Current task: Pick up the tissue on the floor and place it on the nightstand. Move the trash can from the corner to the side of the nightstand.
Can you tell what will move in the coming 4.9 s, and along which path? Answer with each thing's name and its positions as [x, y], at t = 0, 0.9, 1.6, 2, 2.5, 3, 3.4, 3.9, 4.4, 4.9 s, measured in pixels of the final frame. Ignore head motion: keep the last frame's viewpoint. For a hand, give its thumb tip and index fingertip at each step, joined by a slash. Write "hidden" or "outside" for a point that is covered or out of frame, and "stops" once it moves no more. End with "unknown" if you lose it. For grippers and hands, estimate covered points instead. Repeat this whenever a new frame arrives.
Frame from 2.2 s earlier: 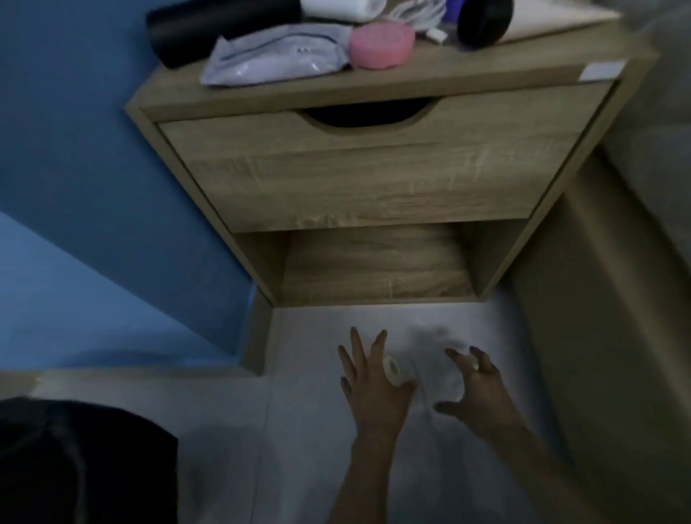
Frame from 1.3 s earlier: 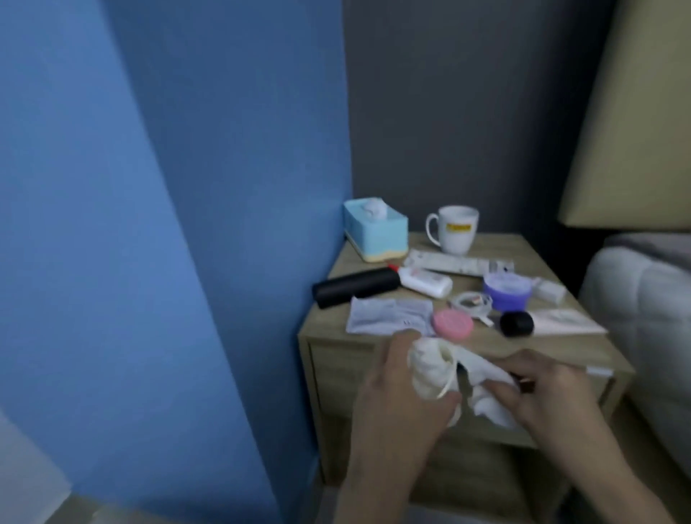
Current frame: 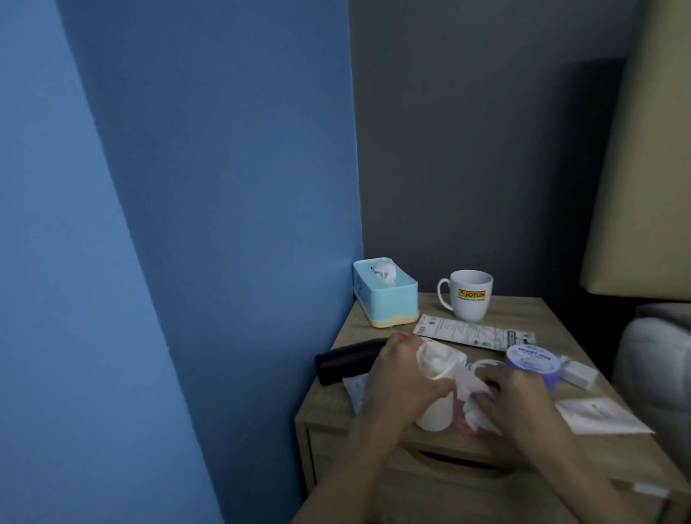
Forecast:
paper cup stuffed with tissue: [437, 387] [438, 365] [430, 379] [422, 386] stops
crumpled white tissue: [475, 398] [466, 389] [485, 398] [486, 401] [485, 417] stops
left hand: [453, 379]/[430, 345] [450, 365]/[424, 329] [452, 391]/[426, 319] [426, 407]/[419, 366] [426, 225]/[433, 182] outside outside unknown
right hand: [480, 399]/[471, 394] [476, 384]/[471, 372] [507, 392]/[503, 366] [513, 434]/[495, 377] [551, 224]/[533, 170] unknown

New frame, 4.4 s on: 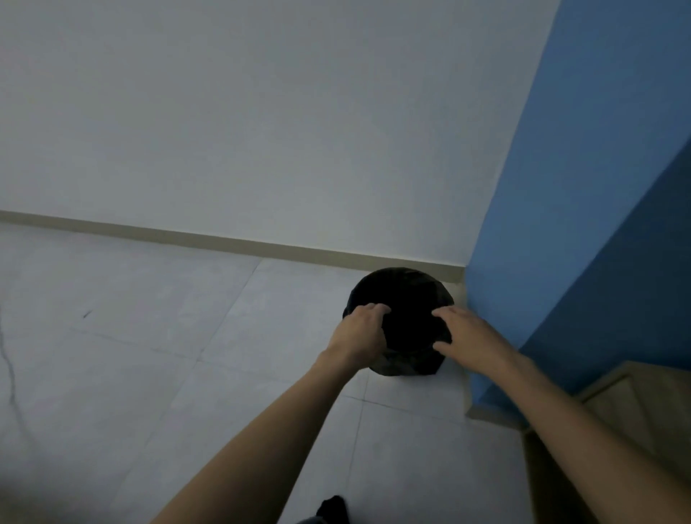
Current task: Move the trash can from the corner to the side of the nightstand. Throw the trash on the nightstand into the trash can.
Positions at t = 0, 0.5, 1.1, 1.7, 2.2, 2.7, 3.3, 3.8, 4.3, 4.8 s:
paper cup stuffed with tissue: outside outside outside outside outside outside outside [550, 472] [421, 499] outside
trash can with black liner: [402, 321] [402, 321] [408, 337] [422, 494] [436, 502] [436, 502] [436, 502] [437, 521] [428, 517] [424, 522]
left hand: [380, 328]/[388, 305] [387, 345]/[391, 327] [383, 381]/[390, 382] outside [530, 513]/[532, 497] outside outside [398, 481]/[395, 465] [351, 508]/[350, 499] [353, 496]/[337, 478]
right hand: [432, 340]/[432, 305] [416, 356]/[414, 337] [423, 379]/[425, 388] outside outside/[541, 517] outside outside [545, 511]/[569, 452] [403, 509]/[433, 472] [429, 504]/[449, 466]

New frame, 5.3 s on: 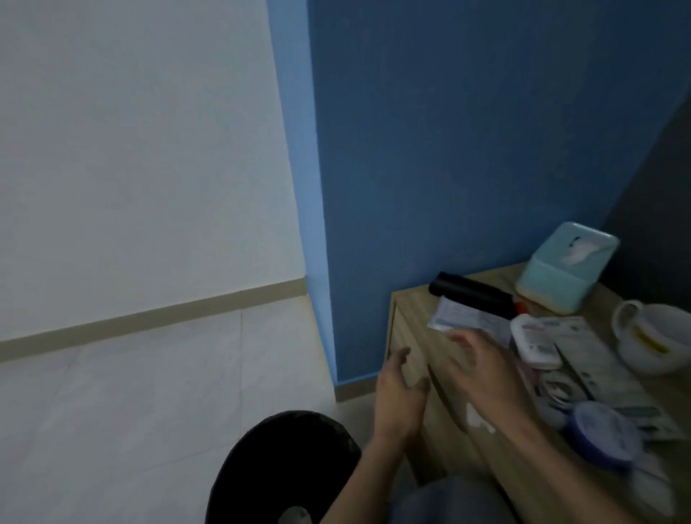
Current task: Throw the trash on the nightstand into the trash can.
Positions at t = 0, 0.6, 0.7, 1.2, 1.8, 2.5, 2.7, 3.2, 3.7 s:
paper cup stuffed with tissue: [295, 516] [295, 516] [295, 516] [295, 516] [295, 516] [295, 516] outside outside [262, 484]
crumpled white tissue: [479, 418] [515, 393] [512, 396] [507, 373] [321, 380] [269, 482] [282, 479] [297, 492] [289, 442]
trash can with black liner: [283, 471] [283, 471] [283, 471] [283, 471] [283, 471] [283, 471] [283, 471] [273, 505] [266, 442]
flat printed packaging card: [605, 373] [605, 373] [595, 352] [599, 353] [373, 359] [321, 497] outside outside [277, 469]
left hand: [432, 385]/[416, 350] [524, 409]/[502, 374] [514, 412]/[502, 386] [494, 374]/[500, 369] [308, 399]/[302, 404] [275, 489]/[269, 501] [269, 491]/[259, 504] outside [222, 478]/[226, 476]
right hand: [456, 357]/[456, 333] [565, 382]/[596, 366] [562, 386]/[602, 371] [580, 379]/[621, 374] [361, 395]/[389, 364] [289, 488]/[333, 474] [303, 478]/[330, 471] [341, 502]/[364, 501] [320, 448]/[325, 450]

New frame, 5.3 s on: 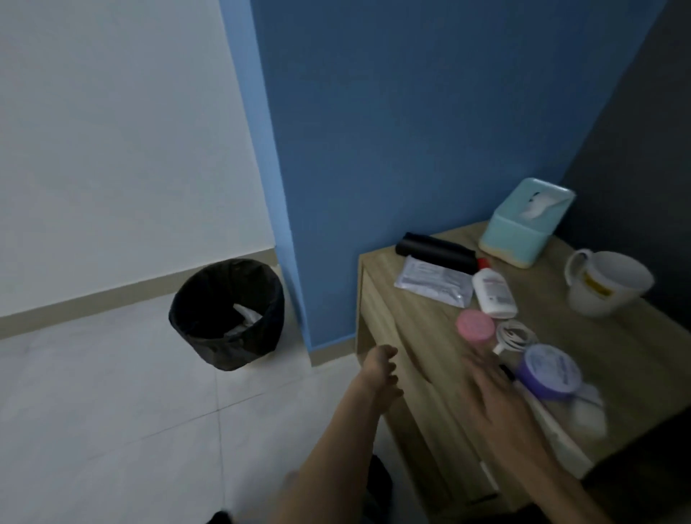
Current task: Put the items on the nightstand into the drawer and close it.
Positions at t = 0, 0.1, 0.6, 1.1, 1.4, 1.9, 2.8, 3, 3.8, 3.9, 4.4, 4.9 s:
wooden nightstand drawer: [416, 384] [416, 384] [420, 389] [419, 390] [416, 391] [384, 396] [363, 390] stops
cream tube with black cap: [551, 427] [551, 427] [551, 427] [551, 427] [551, 427] [551, 427] [551, 427] outside [591, 454] [550, 435] [382, 446] hidden
purple round jar: [550, 373] [550, 373] [550, 373] [550, 373] [550, 373] [550, 373] [550, 373] [553, 367] [558, 362] [558, 360] [406, 405] [392, 456]
left hand: [394, 357]/[409, 358] [407, 366]/[408, 369] [415, 361]/[422, 363] [417, 362]/[415, 357] [420, 369]/[416, 363] [360, 400]/[348, 384] [544, 381]/[500, 365] [577, 418]/[510, 396] [508, 396]/[487, 390] [467, 383]/[449, 373] [377, 399]/[360, 356] [370, 434]/[362, 392]
right hand: [452, 389]/[457, 361] [456, 387]/[456, 376] [448, 384]/[446, 358] [450, 380]/[447, 351] [453, 383]/[449, 352] [451, 382]/[447, 355] [584, 382]/[609, 351] [552, 395]/[573, 352] [555, 391]/[574, 341] [550, 388]/[568, 335] [404, 444]/[403, 377] [388, 460]/[389, 443]

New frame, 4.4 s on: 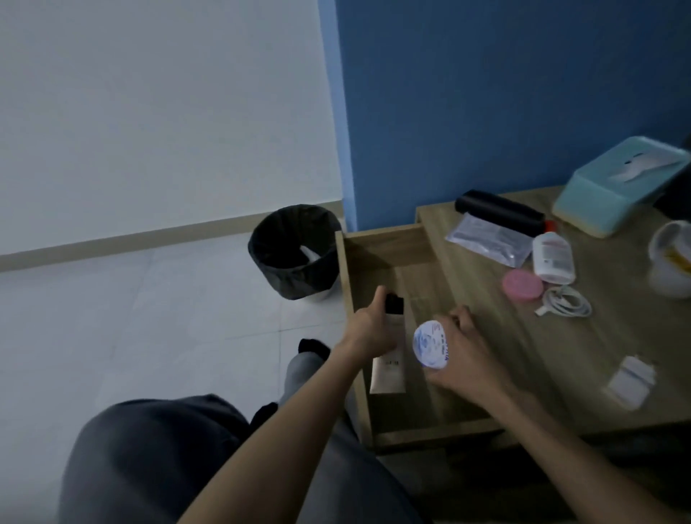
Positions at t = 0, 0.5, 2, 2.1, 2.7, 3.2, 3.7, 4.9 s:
purple round jar: [432, 345] [415, 391] [427, 392] stops
small pink round container: [523, 285] [523, 285] [504, 303] [475, 297] hidden hidden hidden hidden
white charger plug: [631, 382] [631, 382] [601, 366] [579, 353] [405, 317] [419, 339] [423, 349] [423, 349]
silvery flat pouch: [489, 240] [489, 240] [489, 240] [489, 240] [489, 240] [489, 240] [489, 240] [432, 262]
white bottle with red cap: [553, 256] [553, 256] [553, 256] [553, 256] [553, 256] [553, 256] [553, 256] [523, 247]
left hand: [404, 331]/[395, 293] [397, 365]/[397, 331] [520, 300]/[508, 283] [487, 301]/[473, 275] [389, 315]/[381, 304] [395, 340]/[382, 307] [437, 249]/[438, 224] [424, 272]/[401, 271]
right hand: [421, 371]/[432, 319] [410, 391]/[414, 380] [555, 383]/[604, 340] [533, 371]/[574, 321] [403, 325]/[408, 293] [410, 357]/[423, 325] [463, 278]/[470, 253] [497, 275]/[533, 252]

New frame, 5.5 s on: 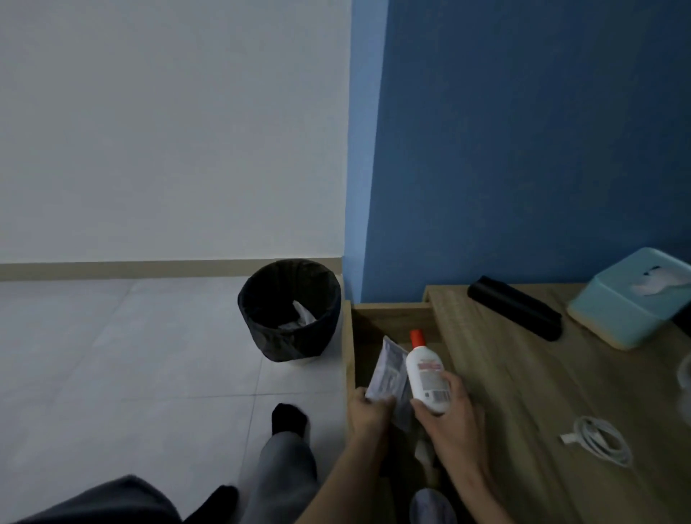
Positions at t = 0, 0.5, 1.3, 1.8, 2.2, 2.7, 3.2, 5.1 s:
silvery flat pouch: [389, 378] [367, 386] [397, 376] stops
white bottle with red cap: [428, 375] [415, 388] [479, 381] stops
roll of black bags: [515, 308] [515, 308] [515, 308] [515, 308] [521, 302] [516, 340] [476, 347] [407, 401]
left hand: [392, 398]/[381, 390] [368, 398]/[360, 398] [425, 341]/[406, 317] [531, 340]/[535, 306] [530, 327]/[535, 292] [514, 344]/[517, 318] [483, 363]/[456, 337] [411, 409]/[395, 389]
right hand: [408, 402]/[437, 372] [405, 409]/[427, 385] [535, 403]/[548, 377] [581, 426]/[588, 416] [594, 429]/[595, 407] [587, 434]/[595, 409] [597, 460]/[596, 451] [420, 451]/[422, 424]

